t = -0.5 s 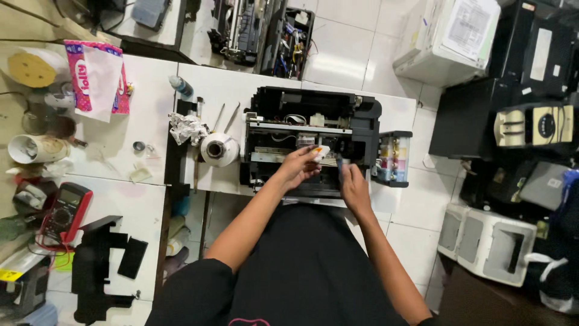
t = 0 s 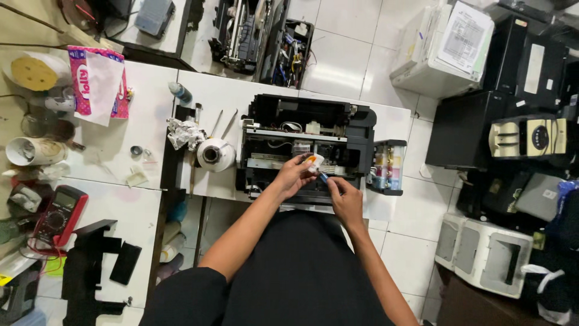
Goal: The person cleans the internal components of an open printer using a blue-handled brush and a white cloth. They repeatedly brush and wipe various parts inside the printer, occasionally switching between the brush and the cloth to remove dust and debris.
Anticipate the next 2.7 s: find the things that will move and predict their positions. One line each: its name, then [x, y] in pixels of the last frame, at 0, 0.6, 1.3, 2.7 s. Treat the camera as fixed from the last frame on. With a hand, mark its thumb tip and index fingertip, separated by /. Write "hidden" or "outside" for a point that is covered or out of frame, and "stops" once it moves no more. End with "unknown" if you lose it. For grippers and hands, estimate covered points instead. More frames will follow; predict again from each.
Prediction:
blue-handled brush: [325, 178] [326, 180] [322, 181] [333, 165]
right hand: [328, 180]/[325, 180] [325, 183]/[327, 181] [327, 179]/[322, 195] [343, 156]/[347, 153]

